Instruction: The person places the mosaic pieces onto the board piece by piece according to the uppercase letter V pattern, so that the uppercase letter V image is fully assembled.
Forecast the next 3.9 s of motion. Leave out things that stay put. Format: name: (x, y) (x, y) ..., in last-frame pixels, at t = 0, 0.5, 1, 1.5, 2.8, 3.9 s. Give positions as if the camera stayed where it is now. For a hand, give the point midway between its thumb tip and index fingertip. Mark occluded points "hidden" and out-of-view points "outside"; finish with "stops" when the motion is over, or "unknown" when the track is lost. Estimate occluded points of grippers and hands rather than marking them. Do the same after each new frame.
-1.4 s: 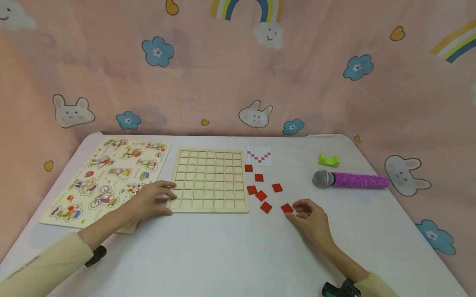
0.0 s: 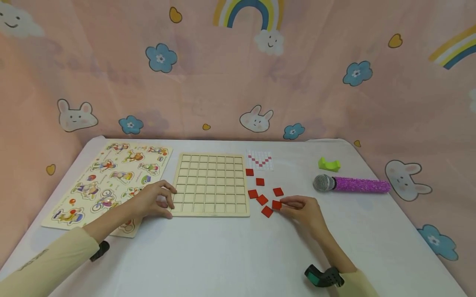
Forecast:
red square mosaic tile: (277, 205) (269, 200) (256, 196) (246, 195) (217, 196) (210, 198)
right hand: (288, 204) (280, 198) (266, 194) (256, 193) (228, 194) (241, 189)

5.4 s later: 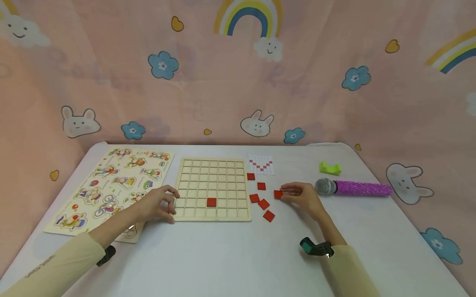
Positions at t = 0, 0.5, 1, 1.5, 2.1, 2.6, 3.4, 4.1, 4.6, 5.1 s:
red square mosaic tile: (278, 195) (273, 189) (273, 194) (273, 194) (274, 192) (267, 188) (233, 187) (211, 192) (205, 193) (202, 194)
right hand: (289, 191) (283, 187) (281, 193) (281, 193) (284, 190) (277, 186) (244, 185) (221, 190) (215, 190) (214, 190)

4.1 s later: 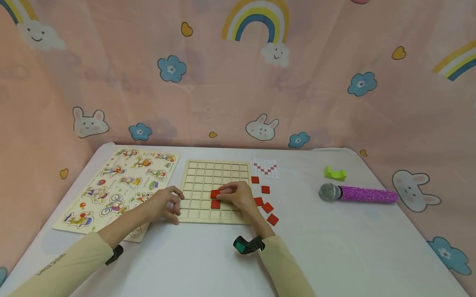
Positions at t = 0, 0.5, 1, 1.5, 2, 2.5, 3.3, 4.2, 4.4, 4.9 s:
red square mosaic tile: (273, 219) (273, 219) (273, 219) (273, 219) (273, 219) (273, 219) (273, 216) (278, 200) (274, 199) (261, 193)
right hand: (225, 192) (219, 192) (218, 192) (243, 189) (281, 202) (282, 214) (284, 213) (290, 200) (287, 197) (273, 191)

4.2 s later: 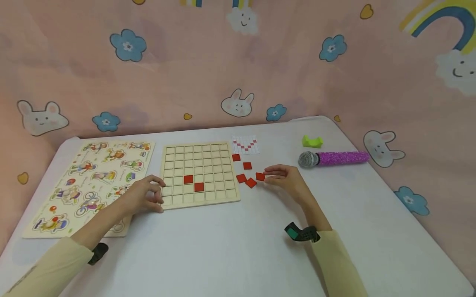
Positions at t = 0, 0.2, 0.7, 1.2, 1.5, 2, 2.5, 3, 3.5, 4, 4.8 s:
red square mosaic tile: (260, 177) (257, 176) (243, 172) (226, 169) (215, 171) (202, 169) (190, 170) (184, 172) (178, 172) stops
right hand: (272, 175) (269, 173) (255, 169) (238, 167) (227, 168) (213, 166) (201, 166) (193, 167) (190, 167) (222, 163) (259, 181)

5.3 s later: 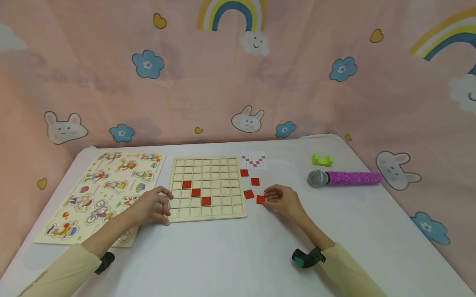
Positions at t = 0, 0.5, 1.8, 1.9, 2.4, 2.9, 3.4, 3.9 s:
red square mosaic tile: (261, 200) (264, 197) (240, 183) (238, 182) (227, 177) (212, 174) (196, 174) (182, 177)
right hand: (271, 197) (275, 194) (252, 179) (249, 178) (237, 173) (222, 170) (207, 170) (193, 173)

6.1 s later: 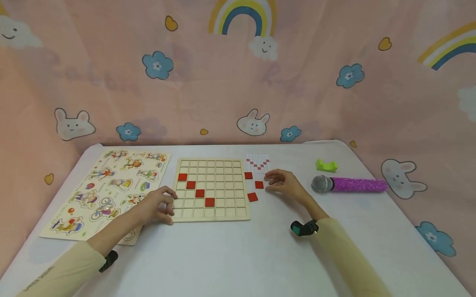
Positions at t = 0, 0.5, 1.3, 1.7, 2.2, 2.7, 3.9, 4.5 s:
red square mosaic tile: (259, 185) (259, 185) (263, 183) (258, 185) (247, 188) (236, 190) (224, 193) (220, 194)
right hand: (272, 181) (269, 182) (274, 180) (270, 182) (259, 184) (246, 186) (234, 189) (232, 190)

